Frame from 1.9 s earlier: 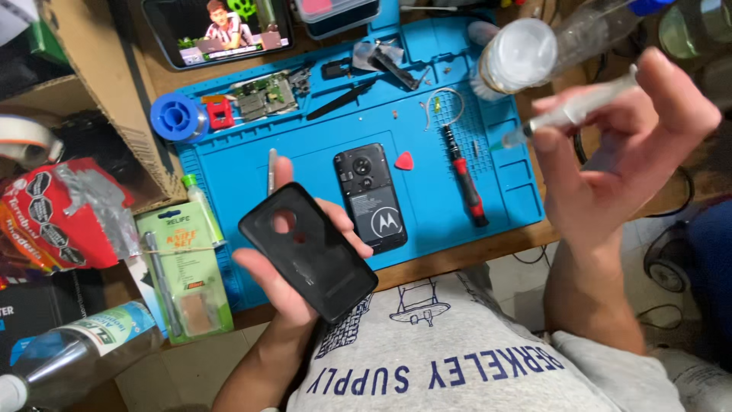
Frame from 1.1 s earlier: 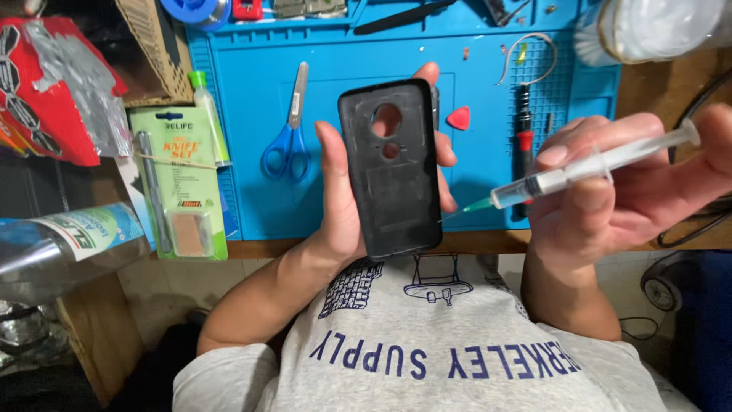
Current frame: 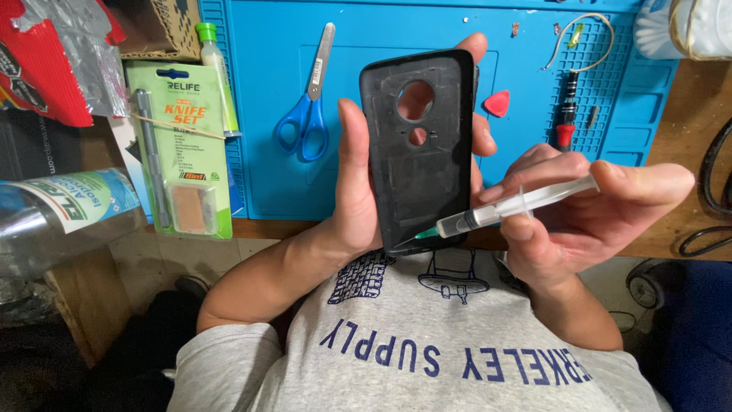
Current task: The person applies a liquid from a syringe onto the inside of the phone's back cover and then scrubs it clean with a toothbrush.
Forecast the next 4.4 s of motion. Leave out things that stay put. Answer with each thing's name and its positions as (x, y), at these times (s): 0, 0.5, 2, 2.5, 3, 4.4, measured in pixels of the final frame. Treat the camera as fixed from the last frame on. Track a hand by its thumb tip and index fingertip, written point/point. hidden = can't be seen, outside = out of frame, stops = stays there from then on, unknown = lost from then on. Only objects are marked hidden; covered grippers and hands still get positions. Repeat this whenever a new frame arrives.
clear syringe with green needle: (506, 208) (508, 215) (558, 207) (536, 212) (563, 195) (605, 190)
left hand: (340, 110)/(472, 46) (333, 107)/(469, 46) (338, 109)/(469, 50) (344, 106)/(472, 57) (341, 108)/(474, 57) (356, 115)/(484, 67)
right hand: (513, 209)/(603, 177) (513, 213)/(602, 203) (552, 207)/(689, 192) (525, 232)/(531, 211) (569, 187)/(703, 186) (592, 183)/(707, 227)

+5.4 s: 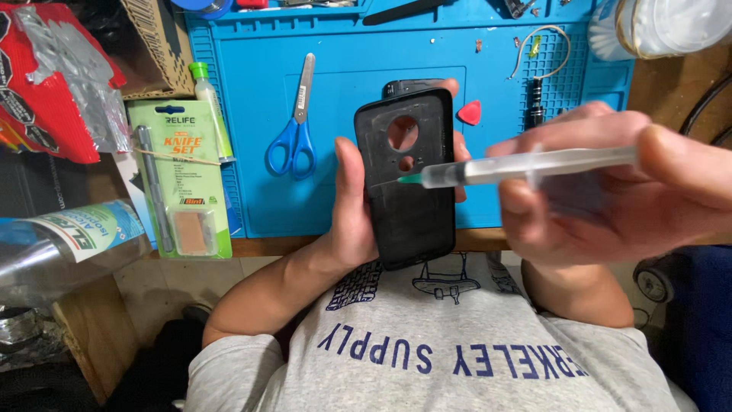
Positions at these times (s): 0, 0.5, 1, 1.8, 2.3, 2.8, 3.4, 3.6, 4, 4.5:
black phone back cover: (407, 180) (421, 194) (425, 198) (427, 187) (427, 178) (419, 165) (411, 160) (404, 158) (394, 156) (387, 162)
clear syringe with green needle: (517, 167) (518, 149) (569, 115) (598, 140) (583, 161) (586, 182) (605, 218) (584, 227) (603, 249) (480, 239)
left hand: (338, 146)/(448, 94) (352, 150)/(463, 101) (361, 153)/(469, 105) (364, 153)/(451, 88) (364, 151)/(438, 81) (356, 146)/(418, 72) (345, 145)/(404, 67) (335, 143)/(396, 65) (319, 136)/(403, 63) (305, 144)/(417, 74)
right hand: (600, 154)/(524, 159) (521, 164)/(534, 120) (577, 111)/outside (606, 131)/(635, 139) (589, 167)/(657, 168) (587, 183)/(664, 193) (589, 230)/(727, 230) (583, 225)/(624, 227) (591, 271)/(590, 248) (477, 253)/(487, 213)

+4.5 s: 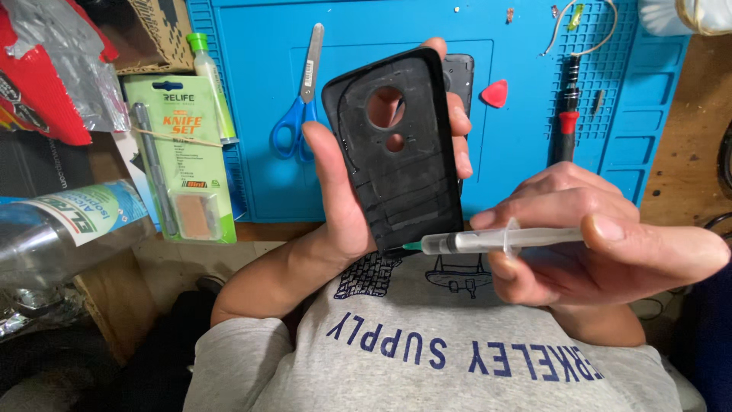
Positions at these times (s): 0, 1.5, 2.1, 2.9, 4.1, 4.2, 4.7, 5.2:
black phone back cover: (398, 154) (415, 160) (410, 160) (405, 160) stops
clear syringe with green needle: (498, 240) (569, 131) (510, 136) (505, 132) (532, 130) (538, 131) (544, 133) (551, 161)
left hand: (306, 133)/(436, 52) (335, 107)/(465, 96) (329, 111)/(472, 133) (327, 107)/(444, 69) (324, 111)/(461, 117) (324, 111)/(465, 121) (325, 108)/(454, 92) (320, 106)/(448, 62)
right hand: (492, 256)/(507, 213) (630, 175)/(664, 147) (554, 155)/(614, 147) (520, 159)/(527, 157) (562, 141)/(600, 133) (566, 142)/(611, 134) (562, 150)/(624, 150) (569, 178)/(626, 177)

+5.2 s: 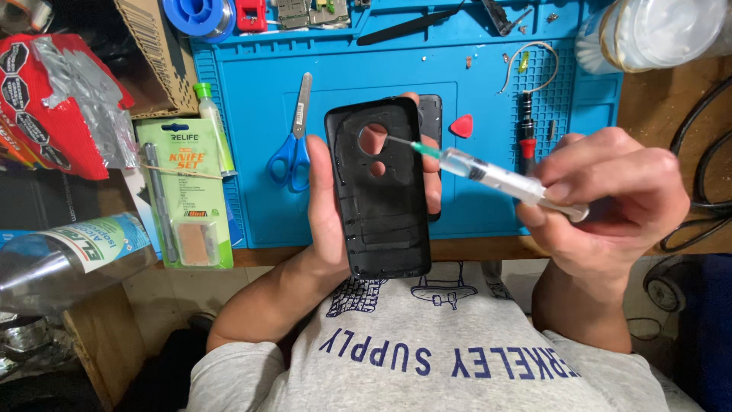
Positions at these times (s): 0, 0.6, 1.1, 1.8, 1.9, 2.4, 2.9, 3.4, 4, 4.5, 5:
clear syringe with green needle: (503, 181) (503, 177) (497, 177) (501, 179) (500, 183) (493, 199) (469, 197) (482, 201) (499, 227) (480, 159) (469, 147)
left hand: (308, 142)/(413, 103) (314, 138)/(404, 140) (312, 135)/(435, 150) (312, 137)/(424, 130) (308, 143)/(403, 101) (299, 152)/(413, 142) (298, 155)/(408, 139) (297, 155)/(413, 145) (298, 149)/(411, 138) (321, 148)/(428, 157) (324, 155)/(428, 144)
right hand: (520, 195)/(563, 192) (533, 202)/(583, 186) (518, 196)/(560, 193) (523, 199)/(569, 199) (518, 204)/(568, 206) (538, 214)/(544, 187) (487, 203)/(498, 198) (498, 208)/(510, 204) (520, 228)/(525, 223) (493, 169)/(504, 158) (484, 157)/(496, 152)

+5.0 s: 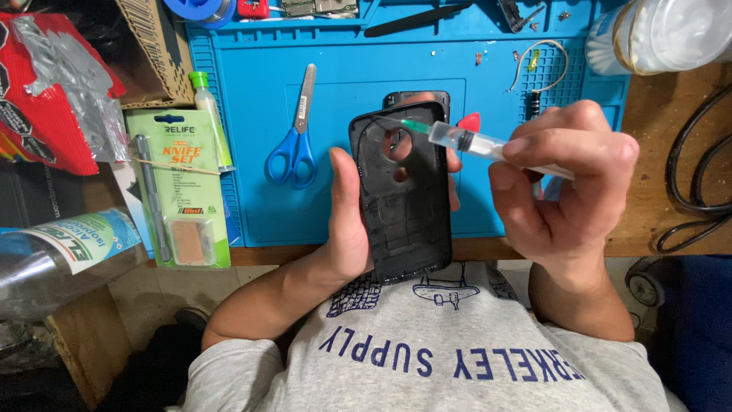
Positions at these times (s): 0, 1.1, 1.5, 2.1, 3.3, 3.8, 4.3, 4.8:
black phone back cover: (403, 192) (392, 177) (396, 184) (398, 188) (401, 190) (404, 205) (412, 212) (397, 210)
clear syringe with green needle: (486, 147) (516, 188) (476, 185) (489, 184) (517, 171) (525, 163) (490, 135) (499, 132)
left hand: (334, 151)/(442, 142) (320, 150)/(406, 98) (322, 152)/(427, 120) (329, 152)/(443, 145) (331, 152)/(437, 116) (343, 160)/(448, 128) (350, 153)/(462, 167) (325, 148)/(451, 167)
right hand: (502, 157)/(515, 152) (537, 189)/(548, 190) (497, 202)/(510, 191) (506, 212)/(502, 218) (546, 189)/(551, 183) (530, 177)/(549, 181) (488, 196)/(490, 183) outside

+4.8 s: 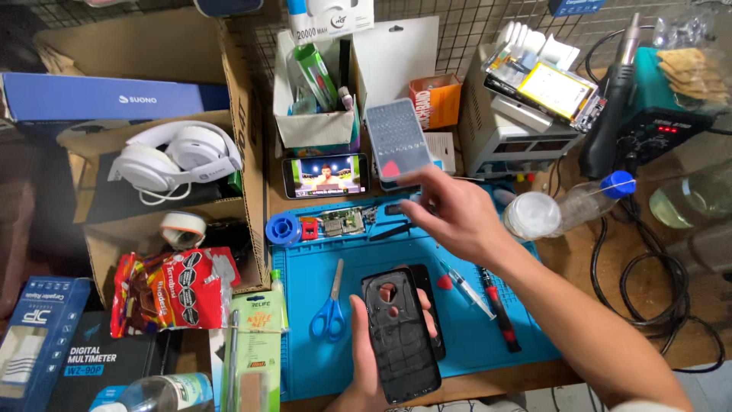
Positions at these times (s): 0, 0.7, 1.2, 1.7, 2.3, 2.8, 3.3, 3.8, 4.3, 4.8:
black phone back cover: (400, 334) (398, 343) (373, 306) (364, 302) (370, 305) (367, 301) (366, 298) (347, 300) (339, 305) (359, 305)
pink and white toothbrush: (345, 100) (363, 93) (485, 372) (458, 347) (449, 346) (439, 338) (437, 349) (419, 347) (379, 344) (374, 324)
left hand: (353, 298)/(428, 303) (351, 306)/(413, 290) (330, 291)/(381, 270) (318, 288)/(359, 273) (329, 293)/(377, 257) (327, 284)/(376, 275) (326, 285)/(381, 275) (299, 302)/(346, 259) (281, 335)/(318, 258) (306, 316)/(344, 254)
right hand: (402, 205)/(402, 184) (416, 84)/(406, 99) (481, 379)/(475, 385) (462, 367)/(447, 386) (449, 343)/(452, 336) (439, 336)/(447, 331) (438, 341)/(447, 338) (424, 349)/(424, 342) (396, 347)/(390, 343) (404, 328)/(382, 327)

